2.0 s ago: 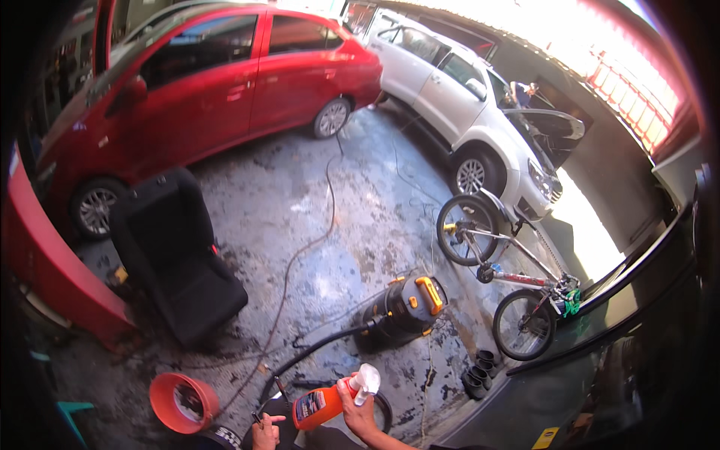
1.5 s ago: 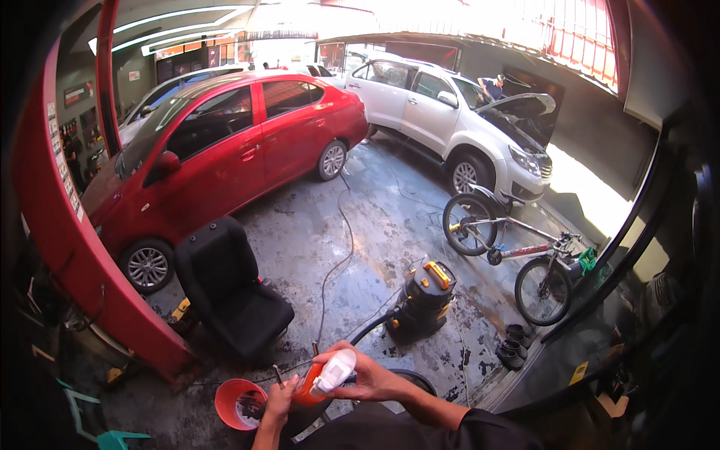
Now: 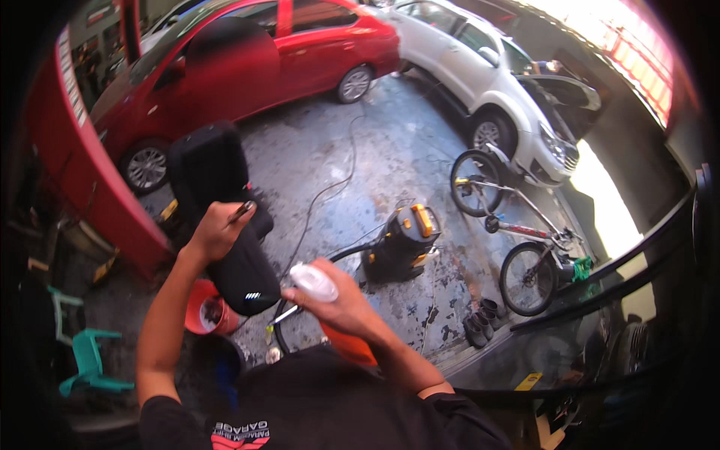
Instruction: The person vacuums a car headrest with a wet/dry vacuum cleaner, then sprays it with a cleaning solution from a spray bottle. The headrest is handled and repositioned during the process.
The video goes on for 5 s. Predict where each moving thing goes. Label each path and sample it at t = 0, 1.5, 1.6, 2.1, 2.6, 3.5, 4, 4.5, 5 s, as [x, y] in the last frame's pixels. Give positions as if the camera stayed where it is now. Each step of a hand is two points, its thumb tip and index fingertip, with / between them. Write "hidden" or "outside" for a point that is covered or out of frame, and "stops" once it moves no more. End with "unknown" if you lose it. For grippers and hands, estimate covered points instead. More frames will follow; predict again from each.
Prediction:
black car headrest: [242, 273] [200, 262] [196, 257] [195, 240] [193, 225] [203, 213] [215, 272] [224, 257] [223, 263]
orange spray bottle: [340, 326] [323, 320] [323, 333] [335, 307] [300, 321] [303, 322] [318, 322] [319, 338] [282, 323]
left hand: [253, 207]/[237, 220] [176, 191]/[177, 216] [150, 177]/[160, 207] [78, 171]/[111, 193] [62, 176]/[92, 191] [87, 194]/[109, 201] [126, 184]/[146, 216] [210, 174]/[197, 202] [189, 170]/[189, 196]
right hand: [289, 292]/[302, 283] [279, 291]/[290, 284] [275, 311]/[287, 302] [305, 257]/[313, 257] [264, 302]/[272, 288] [270, 299]/[283, 295] [267, 295]/[278, 281] [275, 308]/[286, 300] [246, 288]/[260, 283]

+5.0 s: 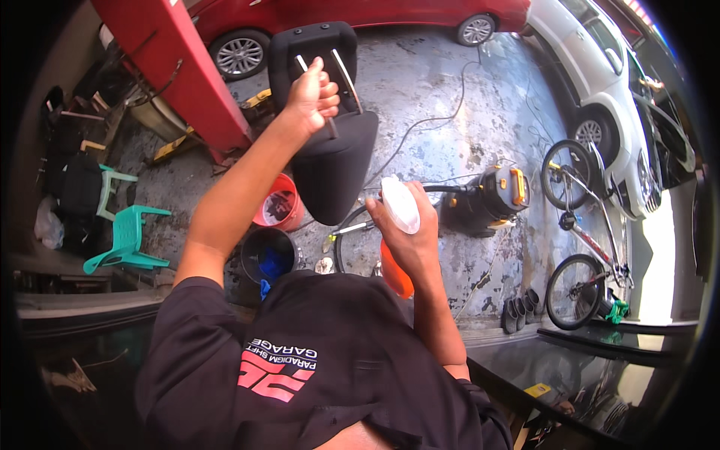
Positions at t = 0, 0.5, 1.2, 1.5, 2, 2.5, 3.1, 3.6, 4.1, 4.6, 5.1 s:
black car headrest: [334, 165] [334, 139] [306, 160] [298, 148] [294, 150] [293, 153] [307, 168] [298, 187] [265, 169] [278, 147] [329, 133]
orange spray bottle: [398, 250] [369, 239] [382, 221] [363, 266] [384, 256] [399, 248] [406, 280] [427, 265] [379, 274] [375, 266] [356, 244]
left hand: [318, 57]/[313, 84] [278, 30]/[290, 51] [286, 56]/[288, 93] [253, 34]/[257, 68] [257, 13]/[243, 49] [246, 2]/[228, 44] outside/[206, 50] [179, 3]/[167, 66] outside/[155, 43] outside/[183, 30] [315, 9]/[319, 57]
right hand: [370, 200]/[385, 198] [344, 221]/[360, 219] [352, 163]/[364, 165] [334, 230]/[348, 221] [361, 219]/[374, 208] [377, 206]/[382, 192] [371, 235]/[374, 219] [429, 207]/[416, 188] [352, 278]/[358, 261] [357, 259]/[368, 246] [336, 216]/[347, 212]

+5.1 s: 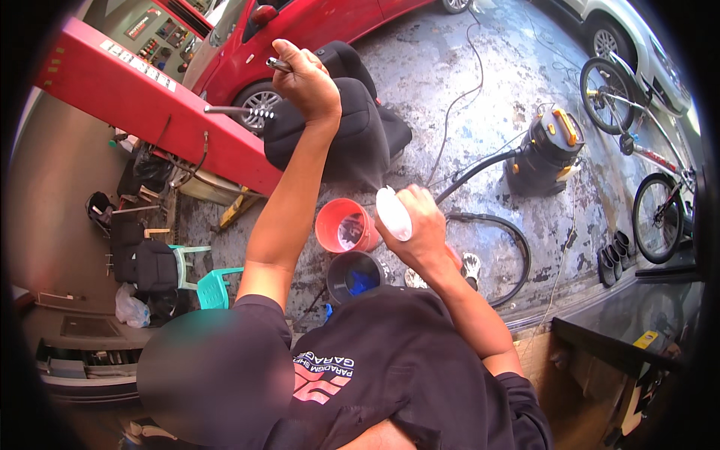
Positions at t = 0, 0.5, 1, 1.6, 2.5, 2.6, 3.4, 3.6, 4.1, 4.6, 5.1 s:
black car headrest: [343, 135] [329, 146] [308, 140] [317, 145] [300, 137] [304, 132] [304, 121] [321, 113] [366, 92] [435, 76] [463, 99]
orange spray bottle: [414, 233] [394, 205] [374, 248] [375, 236] [364, 212] [400, 211] [389, 215] [443, 203] [505, 147] [516, 133] [526, 150]
left hand: [275, 37]/[303, 74] [304, 26]/[311, 62] [284, 17]/[287, 37] [326, 20]/[332, 46] [298, 3]/[297, 41] outside/[289, 36] outside outside outside outside/[375, 35] [397, 13]/[404, 48]
right hand: [385, 212]/[394, 204] [358, 188]/[375, 177] [332, 237]/[339, 219] [333, 176]/[345, 180] [341, 205]/[348, 192] [361, 172]/[369, 163] [370, 217]/[373, 205] [406, 176]/[411, 162] [476, 146]/[471, 126] [472, 122]/[466, 113] [510, 160]/[503, 142]

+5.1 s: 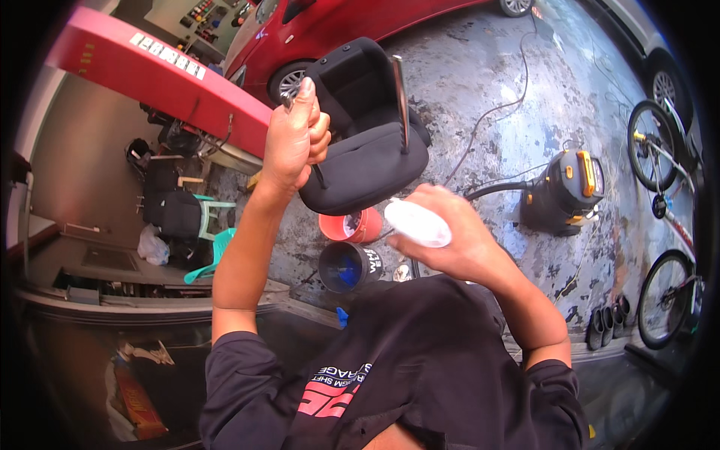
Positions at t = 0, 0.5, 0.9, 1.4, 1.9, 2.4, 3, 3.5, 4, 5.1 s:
black car headrest: [363, 169] [389, 170] [372, 172] [329, 163] [295, 175] [318, 173] [287, 150] [260, 181] [195, 197] [266, 154]
orange spray bottle: [428, 231] [497, 250] [501, 266] [482, 268] [501, 311] [485, 233] [435, 241] [375, 179] [326, 154] [378, 147]
left hand: [303, 80]/[301, 123] [260, 54]/[263, 103] [215, 43]/[217, 94] [156, 40]/[156, 82] [131, 46]/[131, 87] [223, 50]/[216, 107] [130, 121]/[160, 143] [118, 158]/[149, 164] [124, 195]/[154, 195] [145, 143]/[163, 148]
right hand: [396, 239]/[402, 217] [455, 192]/[459, 179] [445, 231]/[450, 214] [423, 252]/[431, 234] [410, 298]/[409, 273] [431, 189]/[435, 165] [404, 218]/[415, 208] [335, 165]/[346, 149] [269, 165]/[273, 147] [357, 141]/[348, 123]

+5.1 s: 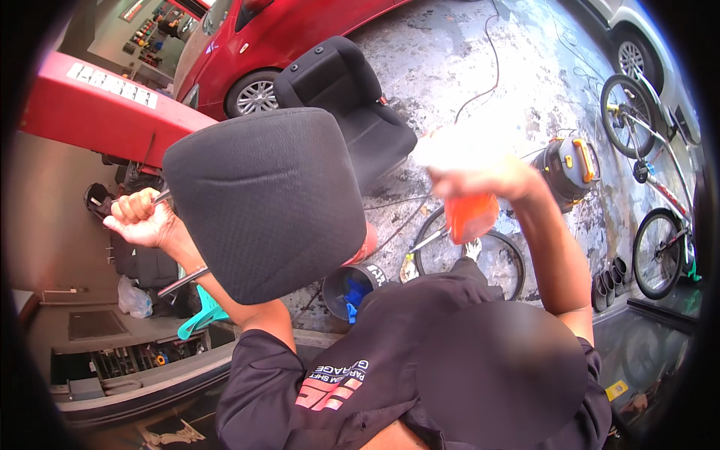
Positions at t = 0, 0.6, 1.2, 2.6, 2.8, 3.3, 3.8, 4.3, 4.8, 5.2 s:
black car headrest: [268, 202] [364, 164] [419, 155] [492, 109] [490, 53] outside outside [282, 20] [279, 26] [282, 29]
orange spray bottle: [469, 200] [515, 164] [607, 162] [606, 156] stops
left hand: [101, 219]/[127, 222] [217, 113]/[244, 137] [346, 78]/[356, 107] [530, 71]/[513, 84] [518, 38]/[494, 53] [344, 36]/[338, 31] [248, 37]/[272, 23] [246, 41]/[257, 39] [251, 52]/[259, 48] [259, 61]/[260, 57]
right hand: [445, 196]/[421, 168] [501, 162]/[498, 149] [624, 157]/[629, 163] [520, 139]/[481, 146] [521, 86]/[491, 79] [437, 2]/[423, 7] [331, 5]/outside [299, 18]/[288, 4] [302, 24]/[283, 7] [306, 30]/[291, 20]

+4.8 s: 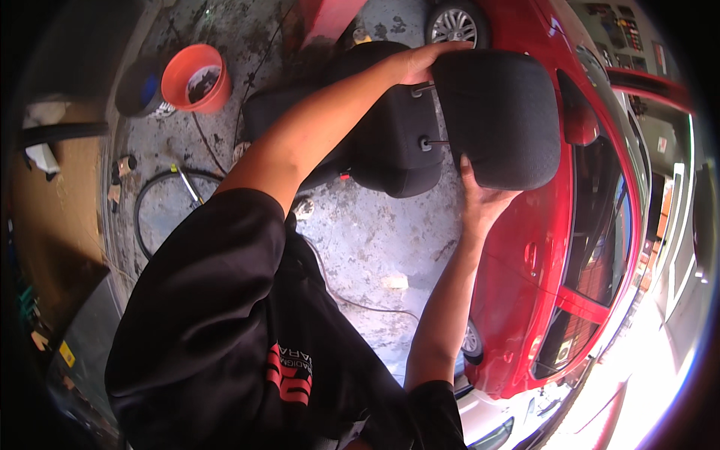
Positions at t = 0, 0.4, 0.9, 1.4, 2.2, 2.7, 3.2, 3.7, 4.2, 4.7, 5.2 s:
black car headrest: [497, 119] [483, 119] [483, 129] [482, 131] [478, 142] [420, 138] [410, 139] [416, 141] [409, 119] stops
left hand: [469, 41]/[477, 60] [443, 45]/[457, 51] [449, 48]/[462, 59] [427, 155]/[426, 139] [434, 150]/[435, 137] [446, 133]/[444, 116] [390, 130]/[402, 131] [390, 117]/[407, 122] [221, 120]/[220, 120] [242, 151]/[240, 143] [271, 135]/[271, 130]
right hand: [460, 160]/[525, 155] [435, 161]/[481, 149] [432, 165]/[473, 158] [440, 172]/[475, 163] [438, 186]/[447, 172] [389, 195]/[427, 179] [382, 188]/[446, 178] [385, 189]/[448, 180] [379, 213]/[423, 210] [391, 262]/[378, 254] [426, 244]/[423, 239]

